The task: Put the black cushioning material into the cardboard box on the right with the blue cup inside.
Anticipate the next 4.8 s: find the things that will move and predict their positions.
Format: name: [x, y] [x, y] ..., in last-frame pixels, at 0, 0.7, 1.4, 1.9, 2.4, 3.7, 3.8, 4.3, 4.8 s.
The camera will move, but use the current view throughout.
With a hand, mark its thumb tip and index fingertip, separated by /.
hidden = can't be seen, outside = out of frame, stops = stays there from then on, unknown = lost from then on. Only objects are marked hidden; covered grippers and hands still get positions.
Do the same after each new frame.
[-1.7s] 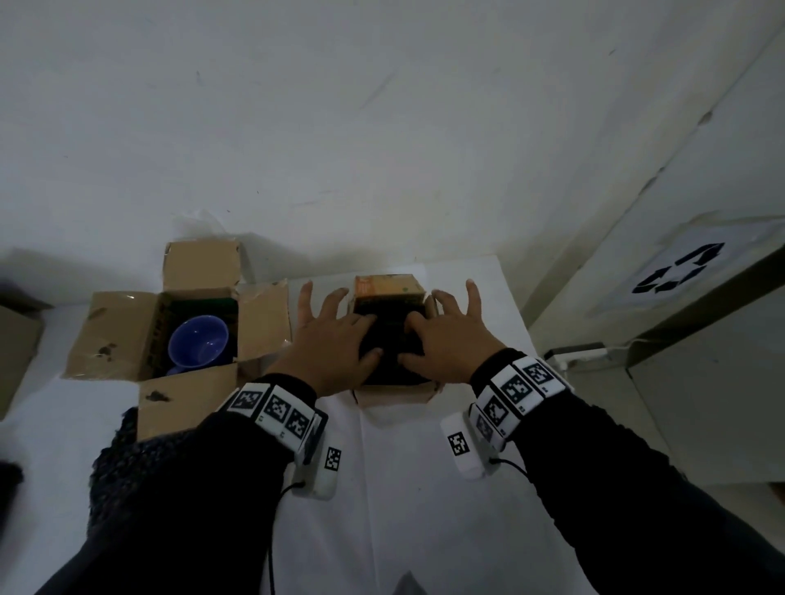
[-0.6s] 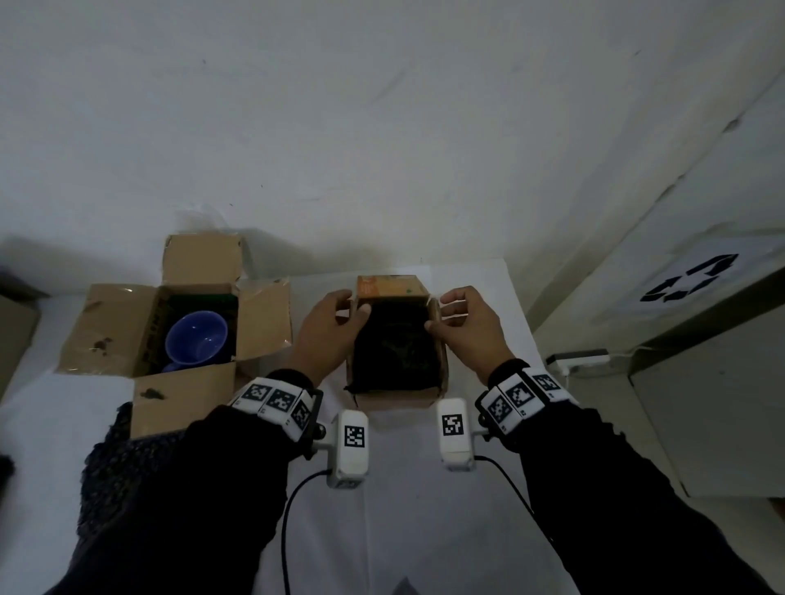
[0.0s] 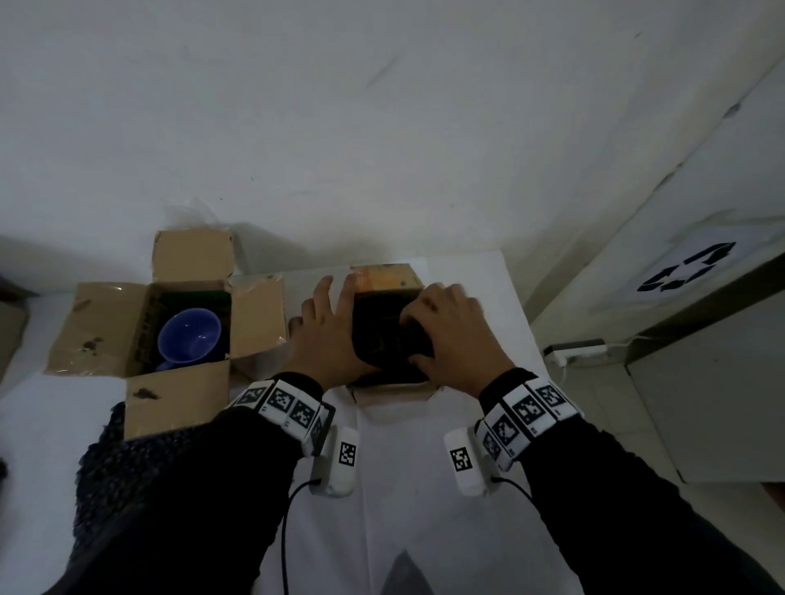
small cardboard box with orange-lined lid: [390, 339] [391, 342] [394, 343] [386, 340] [393, 365] [392, 359] [392, 359] [390, 358] [394, 349]
black bubble wrap wad: [386, 337] [387, 364] [387, 364] [387, 364] [387, 364] hidden hidden hidden hidden
left hand: [389, 360]/[350, 273] [383, 424]/[363, 400] [376, 346]/[370, 325] [350, 294]/[340, 282] [330, 340]/[357, 327] [379, 412]/[378, 390] [377, 409]/[377, 389] [380, 410]/[378, 384] [370, 399]/[338, 331]
right hand: [410, 357]/[407, 320] [432, 403]/[419, 392] [431, 305]/[420, 293] [410, 290]/[404, 283] [442, 338]/[425, 320] [402, 406]/[444, 402] [410, 411]/[460, 400] [409, 404]/[436, 387] [410, 394]/[444, 350]

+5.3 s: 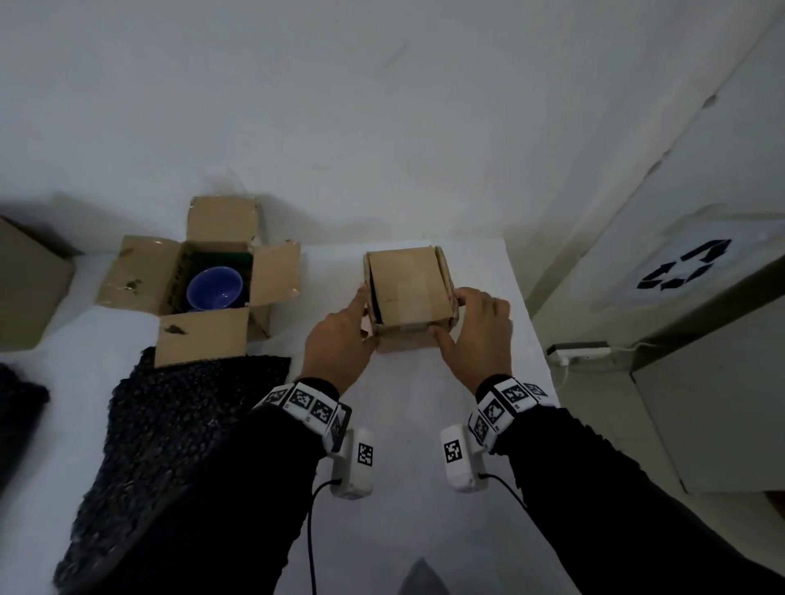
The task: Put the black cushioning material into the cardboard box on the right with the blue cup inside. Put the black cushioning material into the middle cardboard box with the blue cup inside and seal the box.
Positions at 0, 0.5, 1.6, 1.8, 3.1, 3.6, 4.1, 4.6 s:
black bubble wrap sheet: [172, 436] [172, 436] [130, 464] [120, 460] [167, 337] [171, 226] [201, 255] [205, 258]
left hand: [376, 336]/[362, 282] [233, 355]/[237, 346] [119, 397]/[119, 393] [121, 399]/[121, 393] [145, 342]/[145, 346] [144, 232]/[158, 217] [183, 254]/[184, 238] [170, 274]/[175, 274]
right hand: [434, 329]/[452, 301] [291, 361]/[282, 347] [142, 396]/[185, 331] [146, 375]/[146, 353] [212, 322]/[199, 328] [224, 234]/[225, 227] [237, 279]/[233, 267] [238, 287]/[247, 271]

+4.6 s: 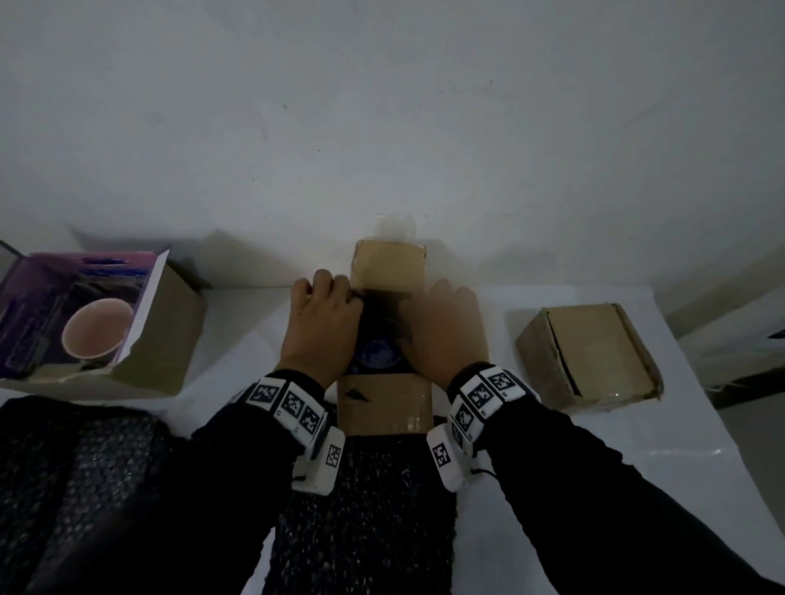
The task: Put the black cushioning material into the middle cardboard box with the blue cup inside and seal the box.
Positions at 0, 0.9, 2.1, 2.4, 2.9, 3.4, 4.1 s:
black bubble wrap sheet: [368, 515] [368, 515] [368, 515] [362, 516] [380, 499] [386, 415] [399, 351]
left hand: [340, 328]/[341, 326] [351, 349]/[350, 334] [343, 451]/[330, 395] [324, 530]/[298, 455] [330, 509]/[346, 508] [333, 448]/[359, 394] [363, 377]/[360, 366]
right hand: [406, 342]/[414, 324] [422, 347]/[423, 348] [377, 456]/[398, 445] [391, 500]/[400, 486] [450, 470]/[439, 473] [420, 462]/[403, 459] [432, 348]/[416, 340]

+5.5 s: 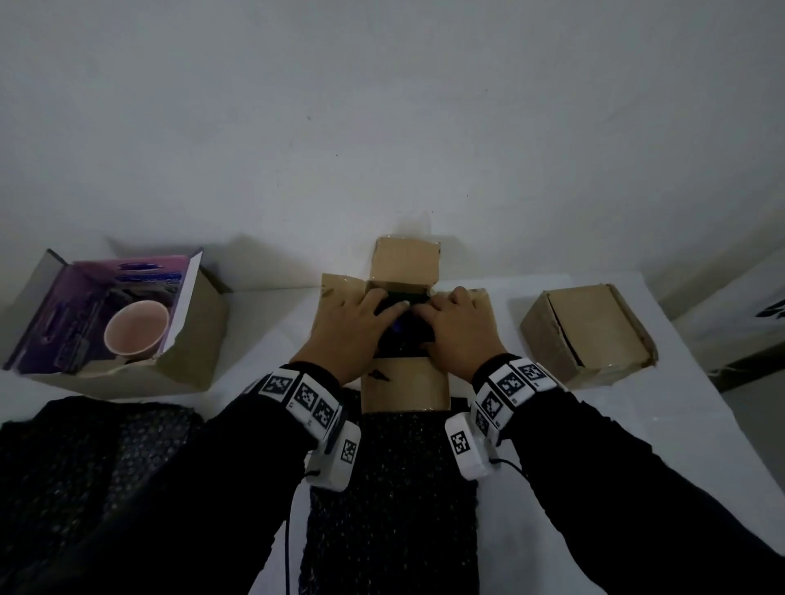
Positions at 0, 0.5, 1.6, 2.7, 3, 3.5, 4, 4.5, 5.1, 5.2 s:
cardboard box with four flaps and blue cup: [404, 329] [404, 329] [404, 329] [404, 329] [396, 326] [400, 330] [401, 329] [385, 325] stops
black bubble wrap sheet: [404, 339] [402, 348] [391, 340] [379, 338] [395, 351] hidden hidden hidden hidden hidden
left hand: [380, 336]/[398, 307] [394, 353]/[364, 346] [366, 344]/[364, 343] [367, 355]/[354, 357] [378, 345]/[363, 338] [385, 372]/[361, 356] [389, 399]/[363, 355] [365, 397]/[353, 368] [366, 390]/[372, 361] [363, 392]/[370, 370]
right hand: [426, 341]/[422, 317] [424, 358]/[444, 367] [385, 349]/[387, 362] [378, 338]/[366, 330] [416, 335]/[415, 344] [412, 355]/[417, 362] [414, 384]/[435, 371] [432, 367]/[440, 363] [395, 364]/[392, 356] [397, 367]/[393, 359]

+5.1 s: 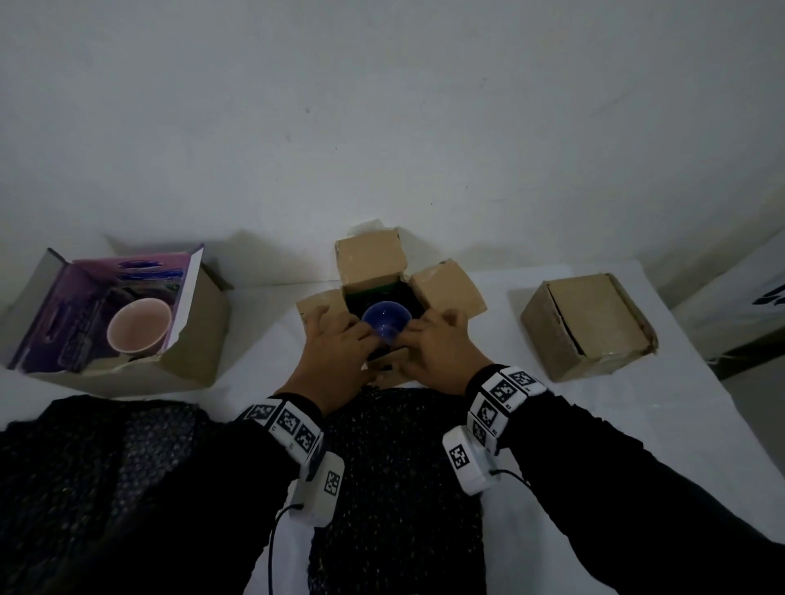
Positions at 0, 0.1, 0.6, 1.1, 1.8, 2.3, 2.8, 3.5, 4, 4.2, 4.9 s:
black bubble wrap sheet: [397, 488] [397, 488] [397, 488] [397, 499] [423, 449] [417, 486] [439, 429] [397, 281] [386, 298] [389, 299] [392, 294]
left hand: [370, 383]/[375, 354] [367, 385]/[373, 363] [361, 387]/[359, 366] [372, 406]/[376, 362] [386, 476]/[383, 476] [400, 469]/[406, 432] [414, 435]/[427, 389] [366, 279]/[377, 274] [384, 308]/[384, 298] [378, 306]/[378, 306] [379, 294]/[379, 295]
right hand: [399, 357]/[395, 349] [400, 359]/[396, 352] [417, 358]/[416, 333] [407, 433]/[415, 388] [474, 370]/[466, 356] [403, 475]/[408, 447] [446, 369]/[435, 368] [428, 296]/[426, 282] [389, 322]/[403, 308] [403, 312]/[407, 304] [412, 295]/[413, 308]

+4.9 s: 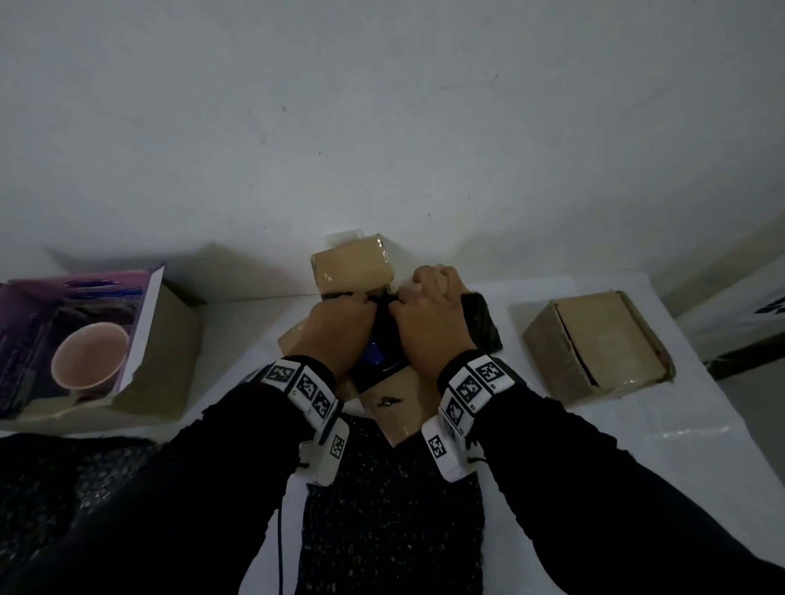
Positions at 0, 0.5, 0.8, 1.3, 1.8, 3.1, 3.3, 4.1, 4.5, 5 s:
cardboard box with four flaps and blue cup: [378, 342] [381, 345] [382, 347] [376, 347] [378, 350] [383, 385] [393, 426] hidden hidden hidden
black bubble wrap sheet: [392, 515] [392, 515] [392, 515] [392, 515] [392, 515] [392, 515] [392, 515] [395, 483] [396, 456] [400, 406]
left hand: [370, 314]/[370, 313] [369, 323]/[364, 323] [364, 322]/[360, 327] [371, 334]/[373, 309] [376, 337]/[373, 313] [379, 402]/[360, 354] [377, 405]/[355, 375] [372, 544]/[358, 499] [359, 471]/[378, 429] [339, 400]/[349, 385]
right hand: [407, 318]/[409, 331] [405, 335]/[410, 305] [422, 325]/[415, 318] [393, 357]/[399, 343] [380, 367]/[422, 368] [397, 340]/[410, 339] [408, 398]/[419, 395] [439, 465]/[442, 460] [422, 460]/[380, 383] [416, 486]/[432, 379]

